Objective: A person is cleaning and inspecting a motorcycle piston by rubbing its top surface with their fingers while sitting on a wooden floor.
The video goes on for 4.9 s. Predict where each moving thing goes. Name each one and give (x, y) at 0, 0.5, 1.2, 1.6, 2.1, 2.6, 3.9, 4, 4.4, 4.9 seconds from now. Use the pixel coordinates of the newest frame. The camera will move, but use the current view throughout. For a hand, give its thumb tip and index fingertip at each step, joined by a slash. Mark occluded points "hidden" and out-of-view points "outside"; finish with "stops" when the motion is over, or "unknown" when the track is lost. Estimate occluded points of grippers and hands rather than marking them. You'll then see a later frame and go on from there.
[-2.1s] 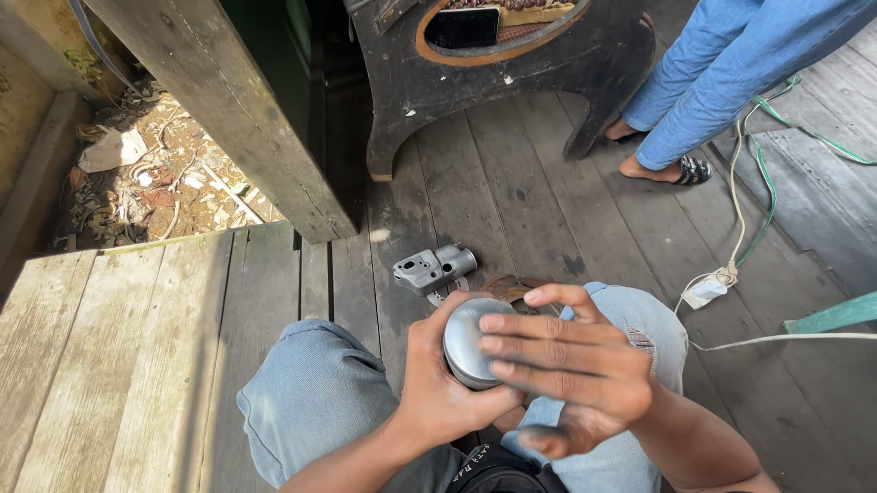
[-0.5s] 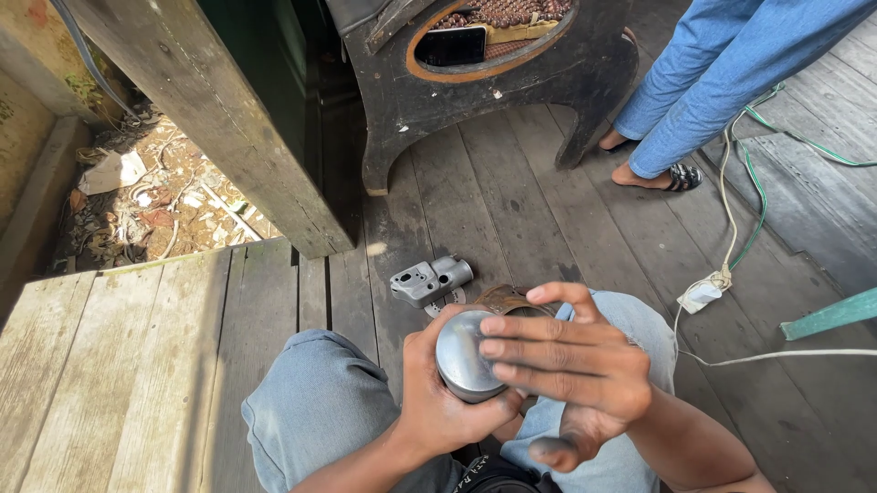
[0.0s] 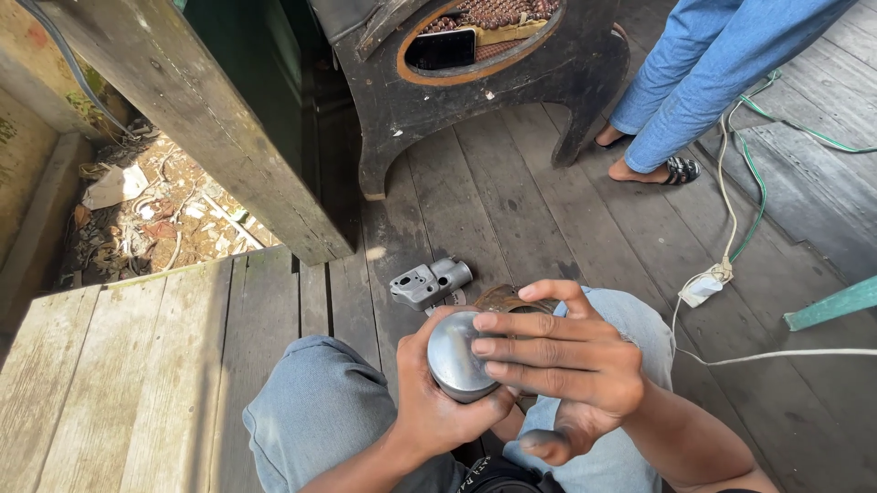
right hand: (521, 438)/(487, 374) (523, 442)/(491, 376) (517, 461)/(485, 398) (526, 439)/(500, 372) (525, 439)/(501, 368) (530, 443)/(499, 377) (529, 461)/(495, 397) (528, 463)/(491, 379) (529, 478)/(484, 400) (514, 476)/(483, 409)

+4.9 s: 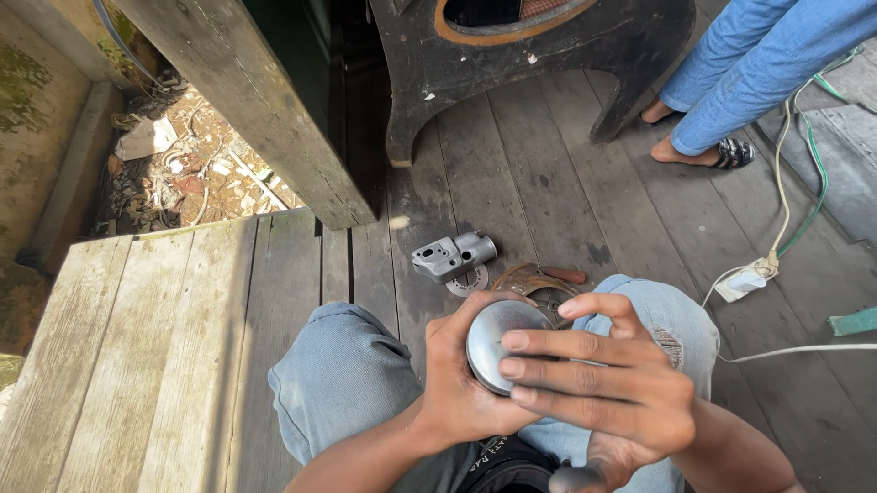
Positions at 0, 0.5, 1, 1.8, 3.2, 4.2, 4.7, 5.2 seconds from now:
silver metal piston: (510, 348) (509, 342) (508, 347) (509, 351) (512, 356) (509, 356) (493, 356) (502, 359)
left hand: (556, 383)/(528, 306) (548, 384)/(526, 305) (557, 385)/(528, 308) (550, 389)/(526, 309) (556, 391)/(525, 308) (549, 391)/(524, 312) (537, 389)/(511, 311) (546, 394)/(520, 317)
right hand: (547, 477)/(516, 401) (541, 473)/(518, 399) (555, 477)/(522, 402) (555, 475)/(531, 400) (578, 455)/(548, 377) (566, 469)/(538, 401) (552, 457)/(522, 379) (552, 461)/(522, 384)

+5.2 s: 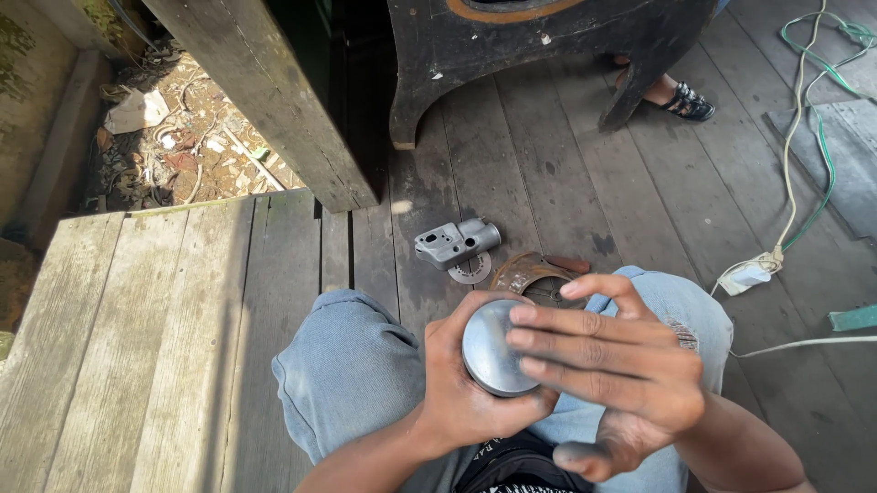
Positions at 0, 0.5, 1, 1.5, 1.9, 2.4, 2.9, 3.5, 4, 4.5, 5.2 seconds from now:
silver metal piston: (506, 348) (506, 350) (506, 351) (502, 345) (498, 337) (497, 334) (498, 330) stops
left hand: (549, 385)/(525, 305) (553, 386)/(524, 303) (555, 383)/(524, 302) (547, 382)/(521, 301) (540, 374)/(520, 299) (532, 370)/(521, 300) stops
right hand: (555, 453)/(526, 373) (550, 440)/(526, 355) (548, 426)/(525, 359) (545, 431)/(520, 363) (540, 439)/(513, 370) (539, 430)/(504, 357) (526, 414)/(504, 341) (525, 437)/(497, 363) (526, 431)/(497, 360) (523, 415)/(499, 347) (521, 402)/(500, 348)

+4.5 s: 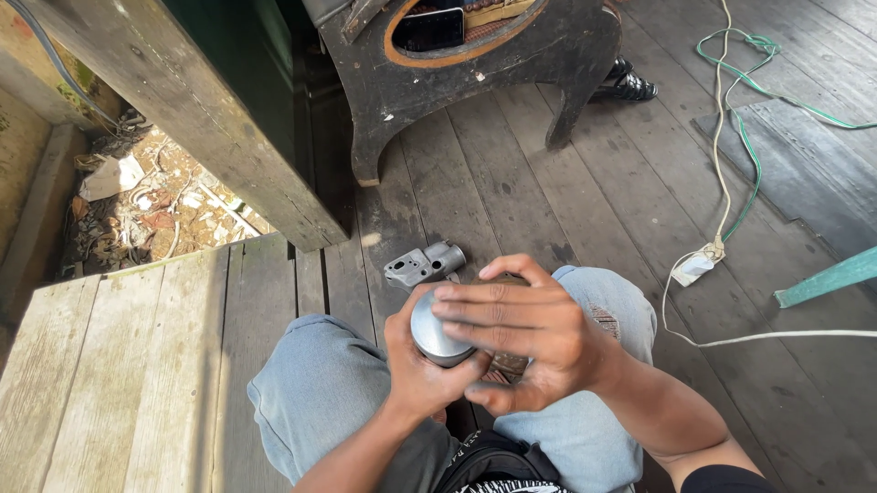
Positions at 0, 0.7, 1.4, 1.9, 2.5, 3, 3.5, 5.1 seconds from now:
right hand: (468, 392)/(443, 337) (467, 382)/(444, 338) (470, 409)/(441, 356) (463, 383)/(441, 333) (456, 343)/(444, 299) (501, 348)/(475, 292) (486, 332)/(472, 297) (485, 316)/(470, 298)

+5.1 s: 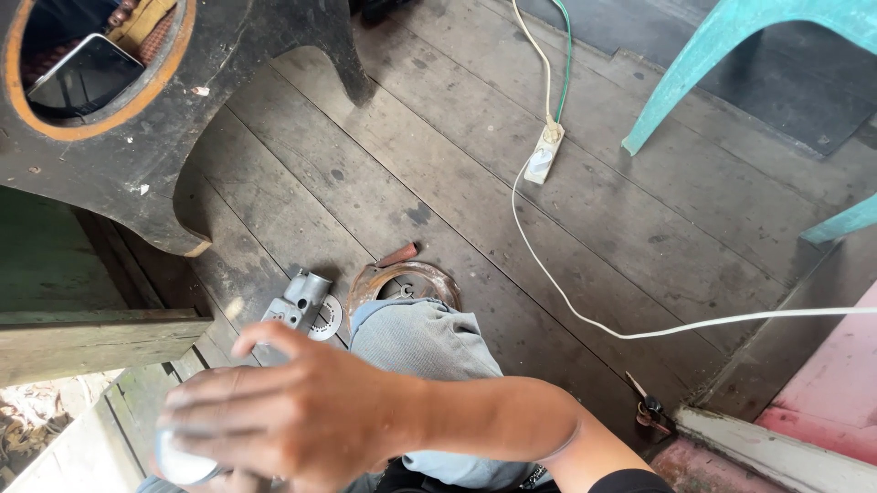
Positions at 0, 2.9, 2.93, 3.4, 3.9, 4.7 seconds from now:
right hand: (204, 468)/(181, 455) outside outside outside outside outside

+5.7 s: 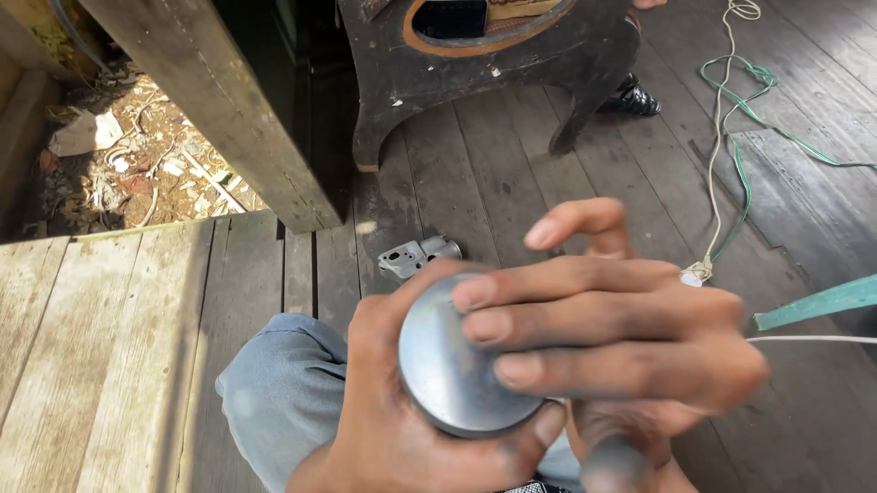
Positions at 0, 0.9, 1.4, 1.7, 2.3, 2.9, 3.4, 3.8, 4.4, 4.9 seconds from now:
silver metal piston: (473, 353) (453, 297) (438, 283) (441, 279) (443, 279) (447, 281) (451, 283) stops
left hand: (542, 413)/(513, 316) (500, 331)/(485, 265) (480, 310)/(456, 257) (486, 303)/(457, 248) (483, 308)/(452, 241) (495, 311)/(461, 244) stops
right hand: (588, 427)/(504, 372) (504, 370)/(476, 307) (486, 355)/(457, 285) (485, 352)/(456, 286) (479, 375)/(458, 311) (491, 359)/(468, 301) (499, 374)/(467, 311) (500, 370)/(472, 311) (488, 376)/(466, 324) (506, 365)/(476, 305)

